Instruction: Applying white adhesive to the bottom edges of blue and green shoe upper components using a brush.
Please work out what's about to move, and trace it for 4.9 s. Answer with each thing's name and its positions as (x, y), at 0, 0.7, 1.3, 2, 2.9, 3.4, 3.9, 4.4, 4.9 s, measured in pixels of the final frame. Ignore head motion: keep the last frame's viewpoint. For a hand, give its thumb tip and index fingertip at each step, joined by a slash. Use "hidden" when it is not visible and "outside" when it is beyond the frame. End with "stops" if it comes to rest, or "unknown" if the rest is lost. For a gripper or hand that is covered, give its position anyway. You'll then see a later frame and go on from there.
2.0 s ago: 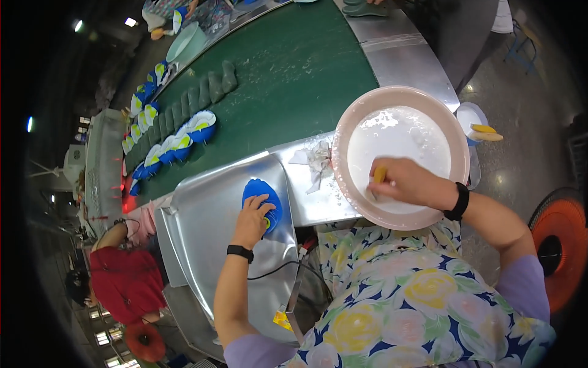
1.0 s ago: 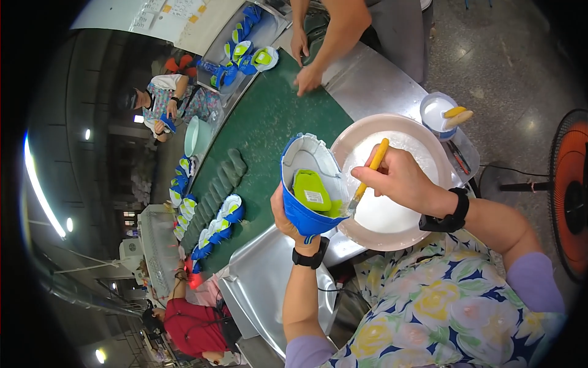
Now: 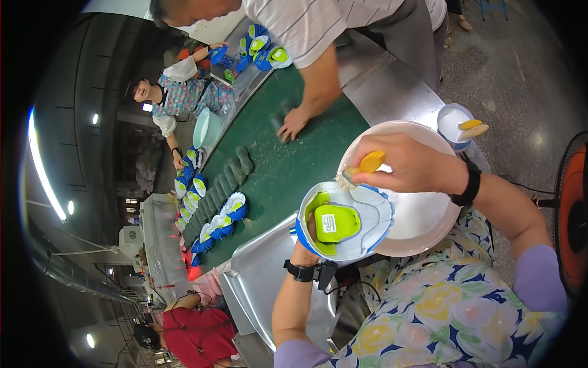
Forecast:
yellow-handled brush: (362, 168) (411, 158) (411, 151) (433, 144) (421, 153) (417, 159) (415, 165) (414, 178) (415, 203)
blue and green shoe upper: (344, 219) (254, 191) (234, 209) (220, 236) stops
left hand: (322, 208)/(335, 195) (265, 200)/(258, 194) (243, 216)/(234, 217) (319, 299)/(320, 281) (304, 275)/(302, 263) (297, 277)/(298, 266) (277, 274)/(279, 266) (279, 249)/(280, 237) (344, 254)/(347, 245)
right hand: (360, 183)/(370, 168) (411, 148)/(413, 145) (410, 137)/(414, 138) (441, 123)/(434, 131) (425, 131)/(419, 136) (421, 138)/(416, 142) (418, 142)/(415, 148) (416, 155)/(413, 164) (408, 211)/(412, 201)

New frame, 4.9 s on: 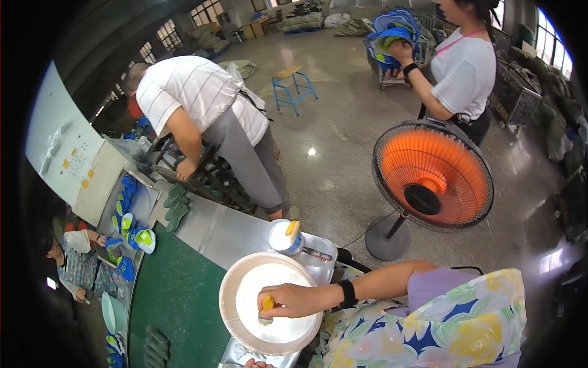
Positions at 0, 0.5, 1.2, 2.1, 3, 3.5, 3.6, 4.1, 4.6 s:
yellow-handled brush: (267, 308) (274, 297) (291, 293) (286, 292) hidden hidden hidden (279, 264) (288, 259)
left hand: (255, 366)/(254, 360) (266, 361)/(263, 355) (246, 358)/(246, 351) (295, 360)/(288, 359) (290, 340)/(294, 336) (278, 340)/(284, 335) (277, 340)/(282, 334) (281, 341)/(285, 338) (278, 343)/(282, 341)
right hand: (265, 316)/(266, 309) (282, 297)/(274, 293) (290, 296)/(295, 291) (284, 291)/(290, 286) (290, 264)/(289, 260) (287, 266)/(284, 262) (286, 266)/(284, 262) (276, 270)/(277, 270) (285, 267)/(295, 261)

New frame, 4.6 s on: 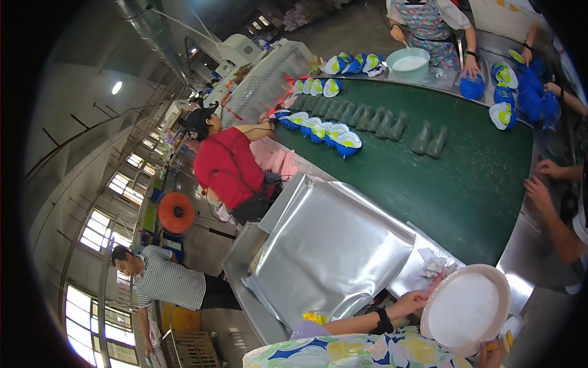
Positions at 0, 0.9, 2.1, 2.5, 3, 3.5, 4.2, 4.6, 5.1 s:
yellow-handled brush: (490, 347) hidden (497, 340) (489, 346) (491, 340) (489, 347) (482, 331) (466, 308) (459, 311)
blue and green shoe upper: hidden hidden hidden hidden (416, 211) (407, 212) (312, 216) stops
blue and green shoe upper: hidden hidden hidden hidden (442, 220) (432, 216) (371, 237) (336, 246) (336, 246)
blue and green shoe upper: hidden hidden hidden hidden (440, 172) (440, 172) (439, 168) (411, 203) (412, 202)
left hand: (427, 300)/(427, 299) (427, 301)/(427, 298) (427, 300)/(426, 296) (426, 302)/(425, 298) (443, 225)/(439, 209) (435, 228)/(443, 203) (420, 166)/(426, 159) (410, 187)/(412, 183) (407, 194)/(412, 189)
right hand: (486, 345)/(485, 350) (487, 341)/(488, 347) (488, 340)/(488, 346) (484, 345)/(488, 348) (488, 339)/(489, 342) (484, 346)/(487, 347) (481, 330)/(482, 331) (461, 309)/(468, 307) (454, 315)/(462, 313)

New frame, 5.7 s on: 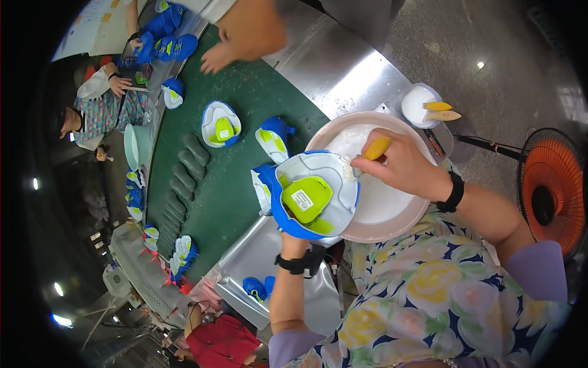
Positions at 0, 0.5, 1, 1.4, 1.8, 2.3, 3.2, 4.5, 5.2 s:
yellow-handled brush: (369, 155) (381, 177) (345, 175) (353, 155) (366, 148) (332, 160) (361, 216) (351, 174) (335, 158)
blue and green shoe upper: (315, 195) (316, 187) (347, 216) (341, 210) (224, 214) (192, 248) stops
blue and green shoe upper: (264, 189) (264, 189) (264, 189) (264, 189) (264, 189) (264, 189) (267, 217) (306, 207) (326, 213)
left hand: (304, 192)/(295, 174) (305, 194)/(283, 179) (317, 197)/(335, 186) (310, 193)/(324, 181) (231, 220)/(227, 214) (216, 244)/(217, 240) (278, 215)/(270, 209) (285, 203)/(279, 188) (307, 198)/(319, 184)
right hand: (357, 168)/(370, 159) (371, 177)/(377, 183) (344, 193)/(349, 177) (349, 163)/(358, 153) (363, 144)/(370, 145) (326, 153)/(333, 151) (361, 222)/(360, 215) (342, 185)/(348, 175) (328, 174)/(341, 164)

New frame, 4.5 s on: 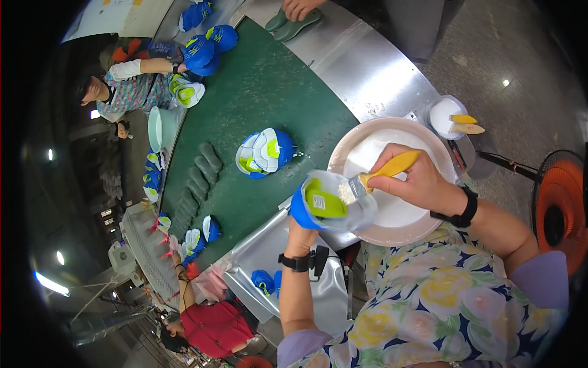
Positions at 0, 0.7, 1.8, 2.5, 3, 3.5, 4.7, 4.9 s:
yellow-handled brush: (381, 172) (368, 155) (379, 190) (383, 213) (372, 158) (392, 185) (388, 179) (369, 201)
blue and green shoe upper: (332, 201) (350, 208) (210, 223) stops
blue and green shoe upper: (251, 158) (251, 158) (251, 158) (270, 187) (328, 212) (330, 186) (367, 222) (373, 224)
left hand: (311, 196)/(306, 181) (333, 193)/(346, 181) (246, 185)/(242, 188) (267, 199)/(263, 185) (306, 212)/(305, 194) (310, 203)/(295, 188) (362, 209)/(381, 207) (367, 210)/(384, 213)
right hand: (372, 182)/(378, 173) (361, 169)/(373, 162) (375, 195)/(381, 191) (386, 221)/(388, 213) (367, 168)/(378, 159) (382, 183)/(390, 193) (380, 191)/(385, 181) (364, 210)/(368, 197)

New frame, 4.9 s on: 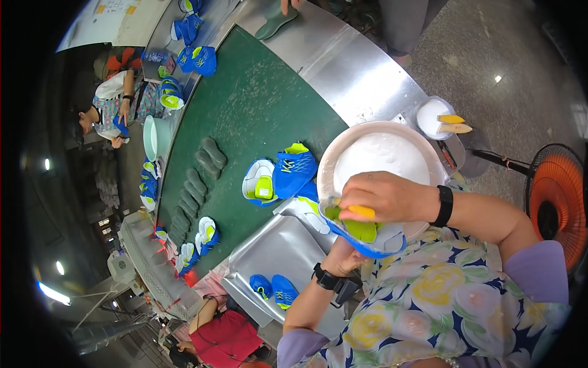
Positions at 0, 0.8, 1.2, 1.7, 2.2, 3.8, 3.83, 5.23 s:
yellow-handled brush: (354, 210) (356, 163) (375, 163) (366, 174) (372, 206) (390, 193) (389, 190) (384, 186)
blue and green shoe upper: (363, 230) (335, 215) (233, 218) (250, 190) (232, 204) stops
blue and green shoe upper: (261, 181) (261, 181) (261, 181) (261, 181) (272, 203) (332, 212) (333, 214) (234, 230)
left hand: (357, 216)/(373, 218) (302, 210)/(310, 193) (231, 230)/(228, 225) (244, 202)/(239, 203) (265, 203)/(264, 189) (318, 219)/(309, 200) (320, 220)/(312, 200) (238, 235)/(234, 229)
right hand: (349, 219)/(353, 206) (348, 179)/(356, 170) (372, 157)/(376, 158) (363, 172)/(367, 170) (369, 212)/(373, 204) (378, 202)/(388, 200) (379, 200)/(388, 194) (380, 189)/(387, 185)

